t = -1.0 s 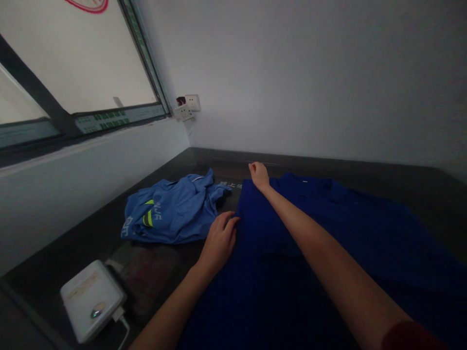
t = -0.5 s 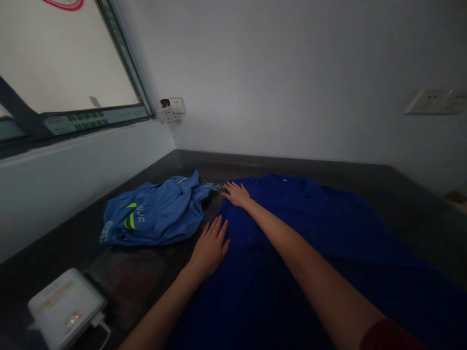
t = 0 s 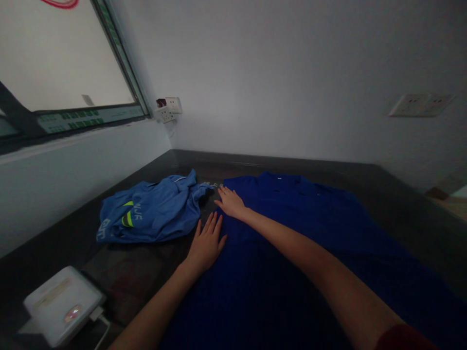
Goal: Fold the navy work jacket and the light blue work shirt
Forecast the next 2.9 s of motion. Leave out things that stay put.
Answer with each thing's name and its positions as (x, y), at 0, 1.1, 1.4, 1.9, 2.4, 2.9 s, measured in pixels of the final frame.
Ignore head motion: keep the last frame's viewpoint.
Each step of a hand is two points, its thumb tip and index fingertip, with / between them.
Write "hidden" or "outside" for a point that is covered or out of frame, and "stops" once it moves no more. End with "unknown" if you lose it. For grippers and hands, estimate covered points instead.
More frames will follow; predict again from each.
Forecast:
navy work jacket with reflective stripe: (292, 258) (292, 265) (290, 265) (291, 273) (301, 283) (297, 276)
left hand: (225, 235)/(224, 217) (227, 240)/(233, 225) (228, 242)/(234, 225) (208, 241)/(210, 224) (188, 244)/(191, 234) (210, 220)/(208, 212)
right hand: (214, 200)/(217, 189) (339, 208)/(344, 198) (345, 217)/(348, 208) (326, 208)/(317, 204) outside outside

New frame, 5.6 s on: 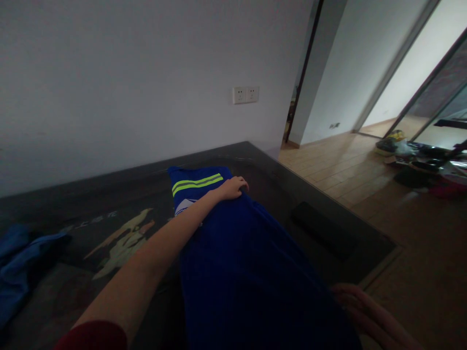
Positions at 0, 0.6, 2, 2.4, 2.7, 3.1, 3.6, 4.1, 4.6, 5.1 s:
navy work jacket with reflective stripe: (237, 253) (238, 255) (239, 244) (233, 239) (232, 234) (224, 234) (220, 236) (220, 239) (219, 234) (220, 235)
left hand: (240, 191)/(248, 191) (251, 191)/(252, 193) (169, 181)/(168, 179) (175, 175)/(177, 178) (174, 168)/(179, 173) (178, 173)/(176, 171) (176, 164)/(175, 169) (181, 172)/(178, 173) (198, 178)/(192, 172) (198, 180)/(196, 173)

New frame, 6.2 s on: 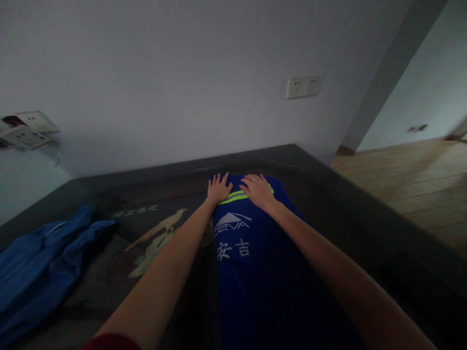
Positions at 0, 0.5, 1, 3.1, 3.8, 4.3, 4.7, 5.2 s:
navy work jacket with reflective stripe: (264, 264) (274, 271) (277, 269) (281, 292) (265, 277) (247, 257) (250, 261) (259, 279)
right hand: (241, 186)/(241, 183) (218, 235)/(218, 215) (218, 286)/(215, 253) (261, 272)/(253, 242) (257, 257)/(253, 229) (242, 233)/(239, 213) (262, 224)/(266, 206) (269, 228)/(270, 209)

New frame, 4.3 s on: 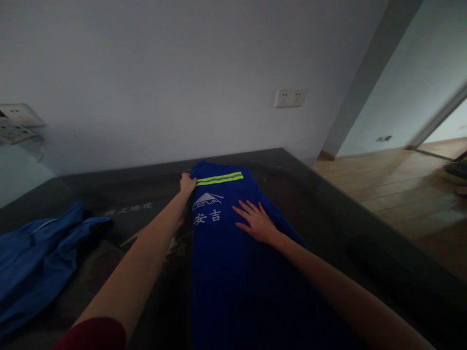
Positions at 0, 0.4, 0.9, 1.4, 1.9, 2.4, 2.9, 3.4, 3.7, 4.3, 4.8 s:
navy work jacket with reflective stripe: (239, 248) (243, 250) (250, 264) (253, 281) (256, 317) (268, 328) (283, 339) (274, 324) (270, 323) (272, 328) (263, 299)
left hand: (195, 179)/(190, 175) (226, 211)/(228, 200) (230, 231)/(235, 215) (248, 299)/(256, 271) (294, 336)/(316, 324) outside outside outside outside outside outside
right hand: (235, 224)/(233, 208) (253, 216)/(257, 201) (259, 220)/(260, 204) (275, 268)/(267, 243) outside outside outside outside outside outside outside

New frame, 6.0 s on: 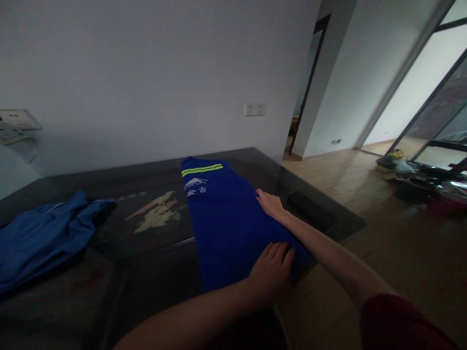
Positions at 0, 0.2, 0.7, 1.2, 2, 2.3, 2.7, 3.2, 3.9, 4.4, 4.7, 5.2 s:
navy work jacket with reflective stripe: (231, 218) (231, 219) (233, 220) (231, 220) (234, 219) (230, 221) (236, 220) (237, 219) (240, 220) (235, 223) (237, 220) (235, 219)
left hand: (296, 280)/(295, 251) (303, 285)/(298, 252) (233, 280)/(245, 257) (238, 288)/(244, 254) (189, 190)/(181, 188) unknown
right hand: (257, 197)/(257, 193) (259, 193)/(256, 189) (262, 237)/(257, 222) (265, 238)/(259, 226) (226, 305)/(205, 294) (237, 306)/(214, 298) (244, 313)/(221, 309) (246, 332)/(228, 314) (181, 199)/(181, 194) (201, 183)/(204, 177) (229, 186)/(231, 179) (236, 187)/(238, 180)

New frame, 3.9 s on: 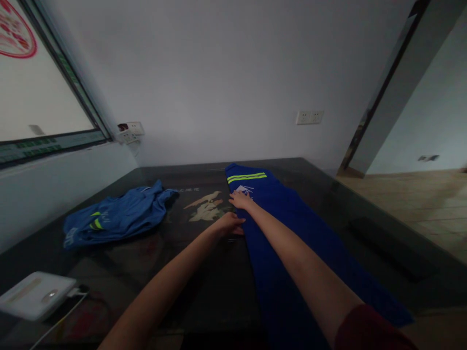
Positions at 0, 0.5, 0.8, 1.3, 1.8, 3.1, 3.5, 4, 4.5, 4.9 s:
navy work jacket with reflective stripe: (286, 233) (284, 235) (283, 232) (280, 230) (286, 237) (274, 239) (276, 241) (277, 241) (278, 240) (275, 246)
left hand: (249, 220)/(246, 224) (269, 342)/(264, 342) (277, 254)/(280, 247) (284, 287)/(293, 262) outside/(307, 316) (238, 326)/(271, 327) (246, 322)/(275, 314) (244, 325)/(272, 316) (243, 322)/(266, 313) (228, 290)/(241, 272)
right hand: (229, 199)/(229, 194) (249, 188)/(251, 182) (275, 195)/(277, 188) (282, 197)/(284, 190) (298, 211)/(290, 209) (388, 311)/(353, 281) (357, 316)/(330, 296) (372, 314)/(342, 294) (372, 315)/(344, 300) (399, 330)/(370, 313)

